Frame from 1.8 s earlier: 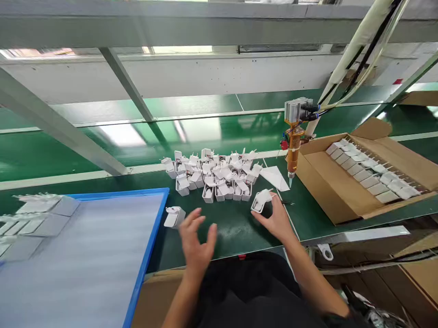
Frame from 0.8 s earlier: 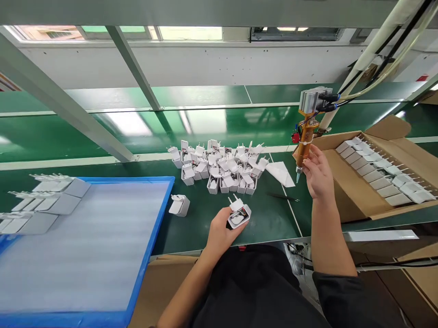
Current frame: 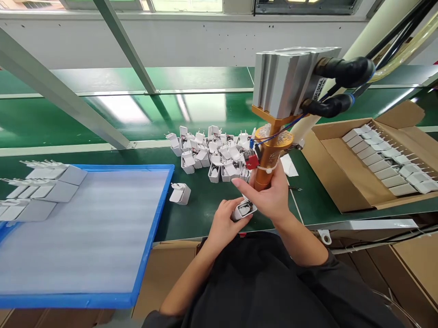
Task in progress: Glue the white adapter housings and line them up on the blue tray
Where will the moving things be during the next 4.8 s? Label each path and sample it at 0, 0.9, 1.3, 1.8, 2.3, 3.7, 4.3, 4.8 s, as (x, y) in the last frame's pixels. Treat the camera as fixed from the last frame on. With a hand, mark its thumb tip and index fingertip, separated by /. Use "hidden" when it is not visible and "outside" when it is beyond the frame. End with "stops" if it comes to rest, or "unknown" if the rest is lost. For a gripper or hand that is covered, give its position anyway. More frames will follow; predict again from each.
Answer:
orange glue dispenser gun: (270, 150) (274, 155) (268, 155) (266, 153) (312, 136) (317, 128) stops
black tweezers: (296, 189) (296, 189) (296, 189) (296, 189) (296, 189) (296, 208) (295, 219) (287, 200)
white adapter housing: (244, 210) (248, 210) (254, 214) (255, 209) (247, 214) (260, 214) (261, 211) (262, 211)
left hand: (248, 214)/(246, 201) (253, 215)/(252, 202) (263, 213)/(258, 199) (263, 210)/(257, 202) (253, 217)/(249, 209) (268, 214)/(261, 209) (267, 217)/(264, 207) (266, 216)/(265, 206)
right hand: (233, 180)/(255, 173) (242, 181)/(256, 175) (232, 185)/(250, 176) (240, 187)/(251, 176) (288, 166)/(309, 144) (290, 219)/(295, 217) (281, 223)/(281, 219) unknown

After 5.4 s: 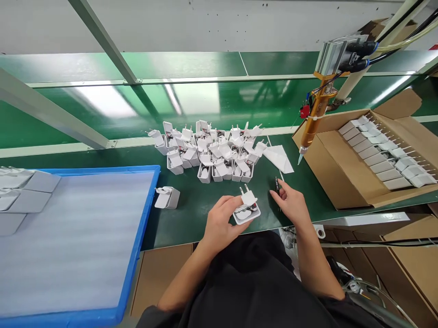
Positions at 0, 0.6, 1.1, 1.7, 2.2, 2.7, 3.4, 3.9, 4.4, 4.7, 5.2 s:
orange glue dispenser gun: (319, 108) (315, 133) (317, 139) (319, 142) (321, 147) (321, 151) (313, 149) (279, 151) (242, 160) (246, 161) (249, 159)
white adapter housing: (246, 211) (218, 205) (219, 209) (220, 209) (177, 199) stops
white adapter housing: (204, 172) (204, 172) (204, 172) (204, 172) (204, 172) (203, 167) (222, 202) (224, 211) (228, 211) (229, 212) (232, 211)
left hand: (249, 215)/(248, 201) (227, 206)/(225, 199) (220, 211)/(224, 190) (225, 207)/(222, 198) (186, 196)/(170, 184) (206, 180)/(198, 158) (226, 204)/(218, 184) (230, 215)/(227, 201) (235, 216)/(232, 205) (238, 216)/(234, 205) (240, 216)/(235, 205)
right hand: (271, 188)/(273, 180) (304, 164)/(306, 146) (297, 167)/(301, 161) (295, 171)/(300, 163) (295, 173)/(299, 165) (297, 175)/(298, 169) (287, 175)/(295, 159) (253, 181)/(262, 170) (207, 191)/(236, 177) (213, 190)/(240, 181) (218, 187)/(237, 175)

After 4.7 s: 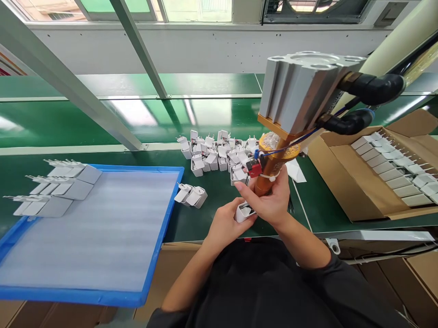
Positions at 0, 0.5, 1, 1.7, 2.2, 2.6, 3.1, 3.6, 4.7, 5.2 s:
orange glue dispenser gun: (275, 155) (277, 154) (269, 156) (274, 154) (315, 145) (329, 140) (329, 123) stops
black tweezers: (291, 204) (291, 204) (291, 204) (291, 204) (291, 204) (291, 204) (291, 204) (295, 193) (278, 212) (275, 217)
white adapter housing: (245, 212) (248, 211) (252, 215) (247, 203) (245, 212) (246, 206) (253, 203) (251, 207) (255, 206) (255, 206)
left hand: (253, 216)/(249, 207) (255, 217)/(250, 207) (262, 216)/(259, 198) (253, 209)/(248, 200) (247, 210)/(243, 208) (251, 210)/(246, 200) (258, 209)/(248, 191) (256, 211)/(251, 203) (256, 208)/(253, 195) (256, 210)/(253, 196)
right hand: (239, 184)/(261, 178) (243, 182)/(260, 173) (233, 186)/(253, 174) (259, 184)/(265, 171) (285, 167)/(302, 156) (302, 175)/(333, 156) (256, 192)/(257, 187) (296, 200)/(283, 194) (277, 212)/(270, 204) (277, 216)/(269, 208)

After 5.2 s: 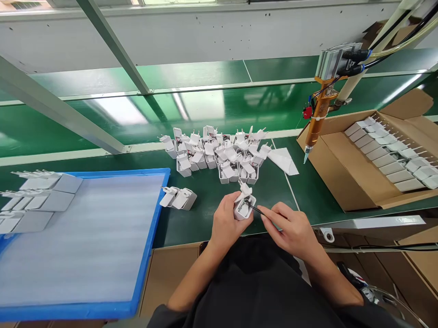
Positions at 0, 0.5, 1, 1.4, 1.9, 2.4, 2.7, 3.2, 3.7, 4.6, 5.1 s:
black tweezers: (266, 215) (275, 203) (273, 196) (273, 192) stops
white adapter housing: (185, 200) (185, 200) (185, 200) (185, 200) (185, 200) (185, 200) (185, 200) (185, 200) (185, 202) (151, 224) (26, 275)
white adapter housing: (170, 197) (170, 197) (170, 197) (170, 197) (170, 197) (170, 197) (170, 197) (170, 197) (172, 199) (136, 233) (20, 271)
white adapter housing: (244, 206) (245, 209) (247, 204) (243, 208) (239, 210) (219, 219) (218, 220) (204, 219) (187, 211) (149, 229) (14, 294)
left hand: (246, 209)/(242, 196) (249, 215)/(245, 199) (246, 203)/(241, 191) (245, 205)/(242, 193) (242, 206)/(238, 197) (225, 212)/(222, 202) (223, 212)/(222, 203) (214, 222)/(208, 204) (205, 211)/(170, 189) (112, 224)/(158, 194) (93, 247)/(30, 249)
right hand: (267, 216)/(259, 208) (280, 205)/(271, 198) (256, 197)/(259, 192) (250, 205)/(248, 202) (241, 209)/(242, 198) (230, 213)/(227, 208) (228, 215)/(227, 211) (212, 212)/(211, 206) (195, 201)/(199, 198) (204, 194)/(202, 193) (202, 207)/(204, 204)

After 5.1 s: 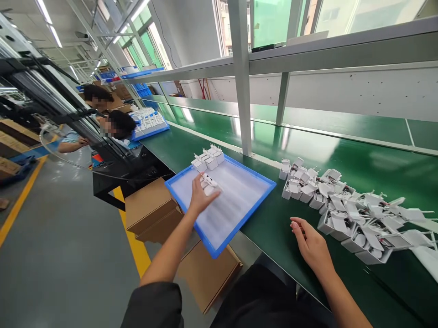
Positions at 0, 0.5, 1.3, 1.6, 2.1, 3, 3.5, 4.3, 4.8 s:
white adapter housing: (207, 184) (204, 171) (205, 166) (205, 162) stops
white adapter housing: (203, 180) (198, 167) (196, 163) (198, 158) stops
white adapter housing: (210, 189) (208, 174) (211, 170) (211, 168) stops
white adapter housing: (290, 190) (290, 190) (290, 190) (290, 190) (290, 190) (295, 188) (290, 245) (299, 241) (325, 256)
left hand: (221, 193)/(206, 174) (215, 177)/(204, 161) (214, 176)/(204, 164) (222, 169)/(212, 156) (236, 163)/(223, 153) (293, 200)/(291, 175) (293, 263)/(298, 225) (302, 249)/(298, 233) (326, 266)/(324, 249)
right hand: (295, 225)/(290, 223) (291, 227)/(288, 225) (287, 229)/(284, 229) (286, 228)/(283, 230) (282, 225)/(279, 228) unknown

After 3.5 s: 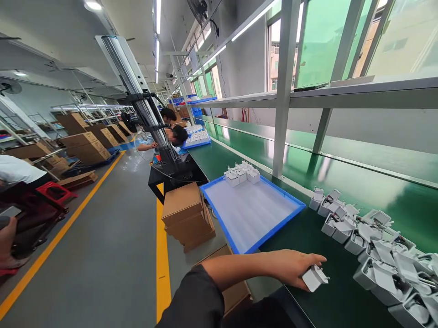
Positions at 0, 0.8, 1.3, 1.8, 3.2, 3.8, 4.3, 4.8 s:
white adapter housing: (314, 278) (329, 278) (363, 306) (371, 312) (378, 312) (341, 280) (345, 274) (343, 281)
left hand: (315, 301)/(328, 260) (329, 288)/(326, 270) (360, 320)/(360, 299) outside/(370, 305) outside/(376, 311) (335, 291)/(337, 278) (341, 278)/(351, 275) (348, 293)/(350, 283)

